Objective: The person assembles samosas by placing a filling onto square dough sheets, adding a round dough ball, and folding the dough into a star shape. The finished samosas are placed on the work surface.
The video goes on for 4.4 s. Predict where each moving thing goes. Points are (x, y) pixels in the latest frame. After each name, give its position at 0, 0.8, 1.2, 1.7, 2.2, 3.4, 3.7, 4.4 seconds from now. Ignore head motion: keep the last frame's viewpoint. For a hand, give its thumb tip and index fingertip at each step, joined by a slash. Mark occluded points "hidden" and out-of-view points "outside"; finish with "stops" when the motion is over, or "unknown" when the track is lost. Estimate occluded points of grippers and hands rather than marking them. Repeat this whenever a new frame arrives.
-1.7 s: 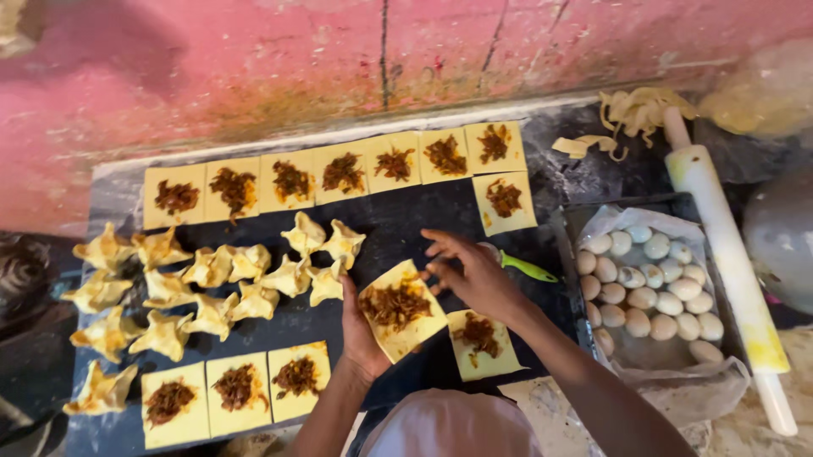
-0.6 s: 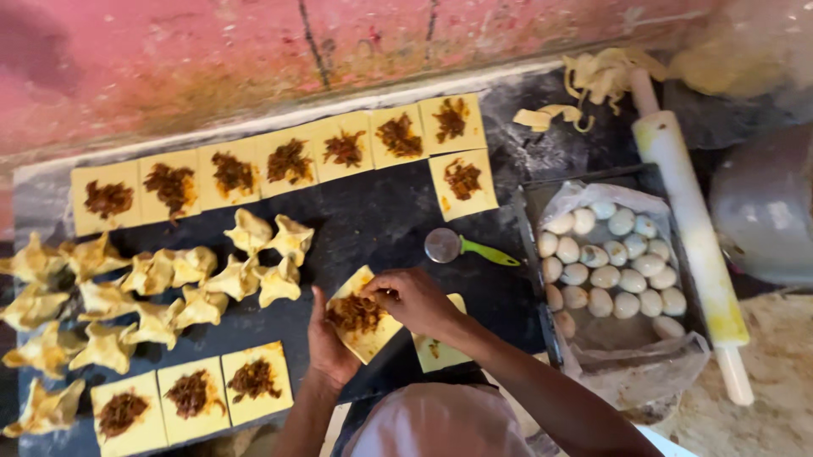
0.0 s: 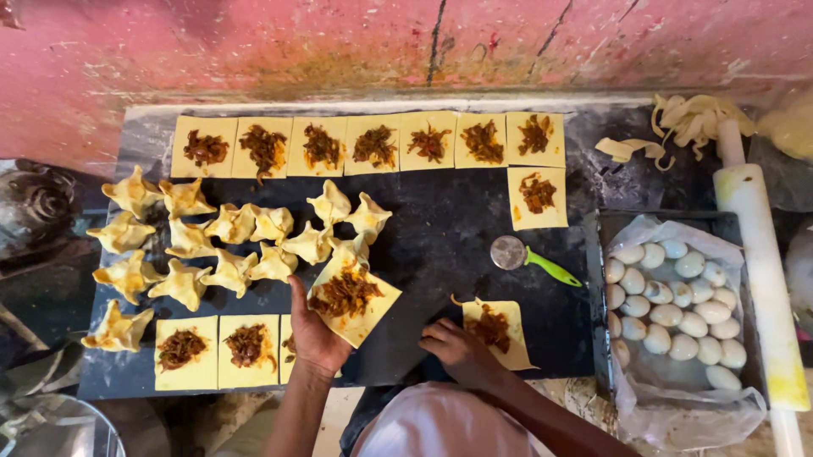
square dough sheet with filling: (351, 296) (358, 322) (364, 317) (438, 308) (498, 302) (509, 294) (492, 307) (403, 314)
white egg-shaped ball: (722, 377) (722, 377) (722, 377) (722, 377) (722, 377) (687, 326) (520, 311) (399, 314)
left hand: (289, 278)/(351, 263) (306, 294)/(368, 289) (320, 289)/(370, 287) (392, 271)/(446, 280) (466, 265)/(507, 275) (500, 283)/(508, 277) (459, 269)/(506, 272) (409, 318)/(405, 289)
right hand: (436, 367)/(422, 343) (454, 326)/(448, 310) (425, 304)/(417, 291) (467, 300)/(466, 281) (557, 335)/(554, 319) (664, 334)/(674, 308) (523, 325)/(494, 306) (429, 290)/(417, 271)

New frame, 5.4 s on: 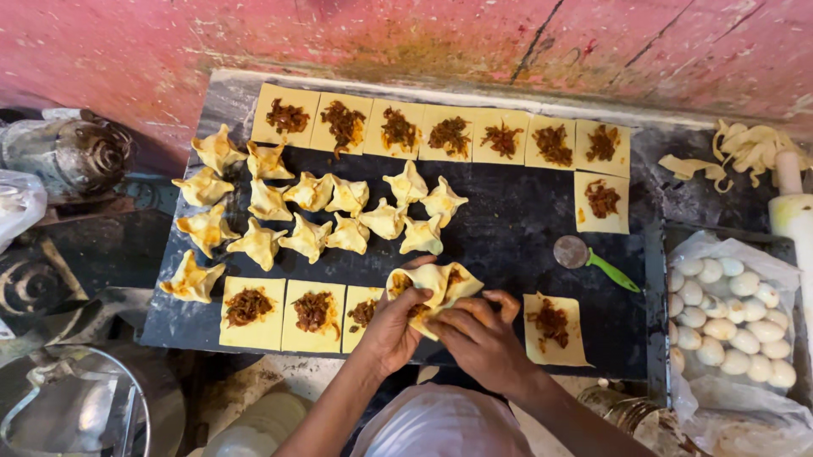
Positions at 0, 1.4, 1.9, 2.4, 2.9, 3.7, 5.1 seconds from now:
square dough sheet with filling: (431, 292) (508, 300) (529, 283) (531, 271) (517, 258) (481, 245) (476, 254)
left hand: (426, 294)/(432, 260) (514, 296)/(521, 271) (530, 276)/(538, 246) (553, 270)/(544, 234) (533, 264)/(526, 236) (491, 250)/(477, 224) (398, 278)/(382, 254)
right hand: (440, 336)/(428, 321) (526, 292)/(516, 276) (531, 317)/(537, 298) (570, 277)/(555, 252) (546, 271)/(540, 251) (521, 282)/(530, 242) (478, 257)/(477, 242)

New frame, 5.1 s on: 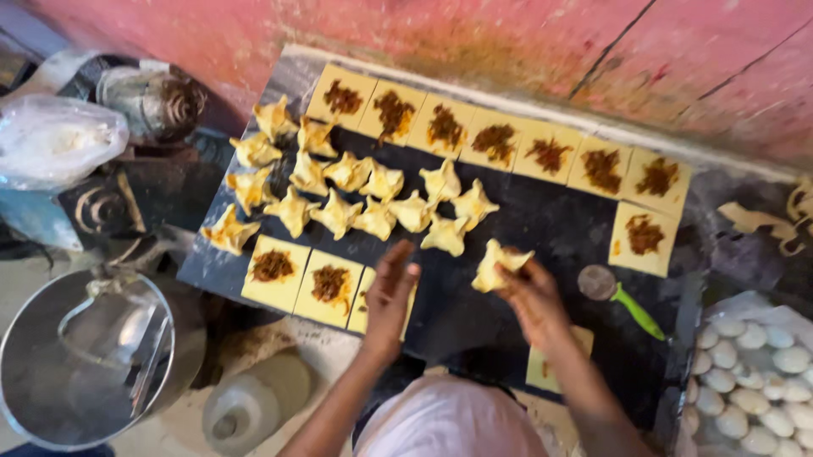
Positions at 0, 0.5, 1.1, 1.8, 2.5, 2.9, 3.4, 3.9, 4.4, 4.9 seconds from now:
square dough sheet with filling: (368, 302) (368, 302) (381, 307) (473, 290) (596, 321) (611, 345) (637, 345) (621, 339) (614, 355) (514, 317)
white egg-shaped ball: hidden hidden hidden hidden hidden (754, 428) (681, 351) (636, 347) (624, 358) (522, 323)
left hand: (414, 272)/(404, 245) (302, 306)/(301, 303) (354, 326)/(349, 323) (410, 240)/(470, 253) (596, 302)/(604, 303) (612, 325)/(616, 326) (627, 326)/(635, 325) (634, 363)/(626, 328) (620, 376)/(617, 343) (521, 337)/(526, 312)
right hand: (499, 268)/(502, 254) (444, 281)/(450, 280) (398, 304)/(409, 291) (508, 276)/(529, 241) (671, 436)/(680, 423) (715, 422)/(743, 413) (645, 364)/(672, 332) (670, 353)/(691, 311) (639, 342)/(633, 320) (719, 281)/(719, 268)

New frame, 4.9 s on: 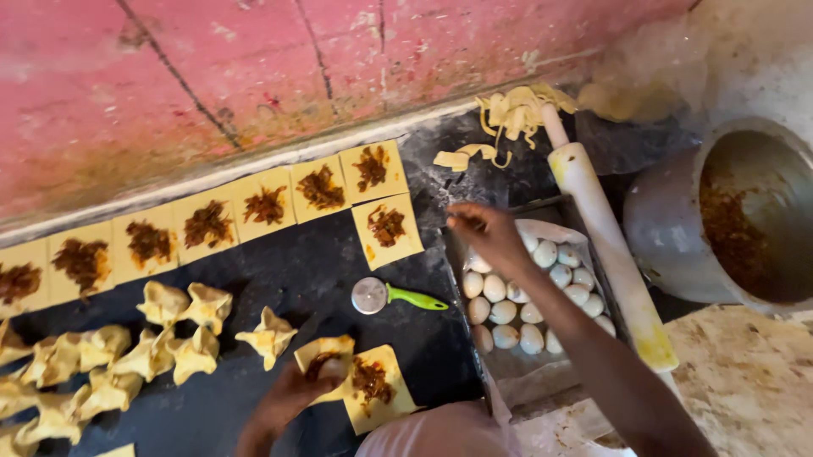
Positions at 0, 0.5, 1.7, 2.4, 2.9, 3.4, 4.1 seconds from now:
square dough sheet with filling: (325, 366) (320, 369) (285, 401) (277, 396) stops
white egg-shaped ball: (332, 369) (320, 377) (284, 408) (238, 417) (210, 455) (172, 445) (165, 438)
thin dough scrap: (502, 161) hidden (496, 153) (397, 251) (267, 412) (248, 422) (248, 422)
left hand: (338, 382)/(340, 350) (330, 384)/(323, 347) (295, 416)/(259, 372) (256, 418)/(232, 404) (226, 449)/(201, 440) (189, 451)/(164, 429) (181, 442)/(162, 418)
right hand: (452, 225)/(450, 212) (487, 129)/(493, 129) (506, 149)/(491, 124) (420, 252)/(413, 240) (313, 395)/(292, 391) (310, 418)/(288, 415) (300, 411)/(290, 405)

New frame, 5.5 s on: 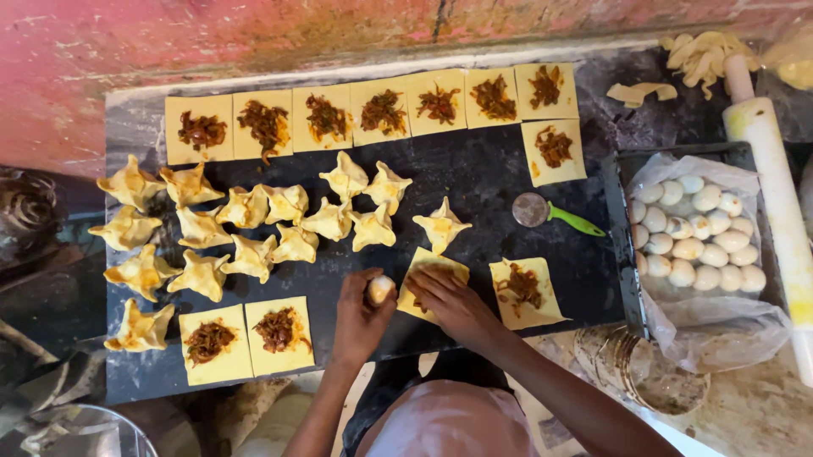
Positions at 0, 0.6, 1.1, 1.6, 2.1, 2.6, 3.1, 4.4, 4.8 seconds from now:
square dough sheet with filling: (432, 284) (431, 287) (430, 288) (429, 288) (433, 286) (432, 289) (466, 290) (554, 239) (563, 234)
white egg-shaped ball: (380, 289) (380, 296) (392, 289) (415, 290) (437, 285) (433, 290) (474, 287) hidden hidden
left hand: (393, 294)/(381, 271) (392, 300)/(378, 279) (403, 297)/(391, 272) (426, 296)/(414, 274) (444, 299)/(436, 274) (417, 281)/(406, 277) (428, 297)/(420, 282) (549, 231)/(545, 211) (556, 232)/(560, 225)
right hand: (435, 307)/(412, 283) (454, 311)/(438, 297) (448, 286)/(439, 279) (441, 283)/(443, 273) (461, 279)/(464, 267) (440, 301)/(454, 268) (487, 301)/(488, 257) (576, 288)/(577, 242) (584, 278)/(579, 263)

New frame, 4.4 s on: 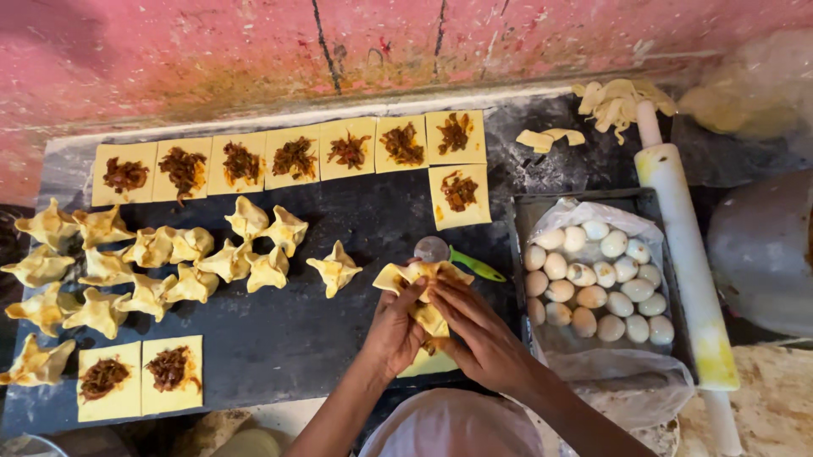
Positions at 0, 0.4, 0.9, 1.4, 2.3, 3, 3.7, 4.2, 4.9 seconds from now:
square dough sheet with filling: (423, 289) (436, 284) (439, 271) (443, 275) (429, 283) (425, 267) (394, 277) (354, 286) (275, 280)
left hand: (420, 281)/(424, 259) (434, 281)/(443, 274) (434, 287)/(436, 247) (453, 275)/(451, 245) (423, 271)/(435, 250) (431, 266)/(434, 240) (392, 282)/(376, 257) (354, 295)/(353, 264) (276, 286)/(267, 261)
right hand: (439, 341)/(434, 294) (450, 330)/(440, 315) (457, 278)/(448, 256) (479, 254)/(474, 247) (440, 320)/(427, 303) (449, 298)/(462, 263) (431, 296)/(428, 252) (395, 302)/(373, 293) (307, 309)/(286, 286)

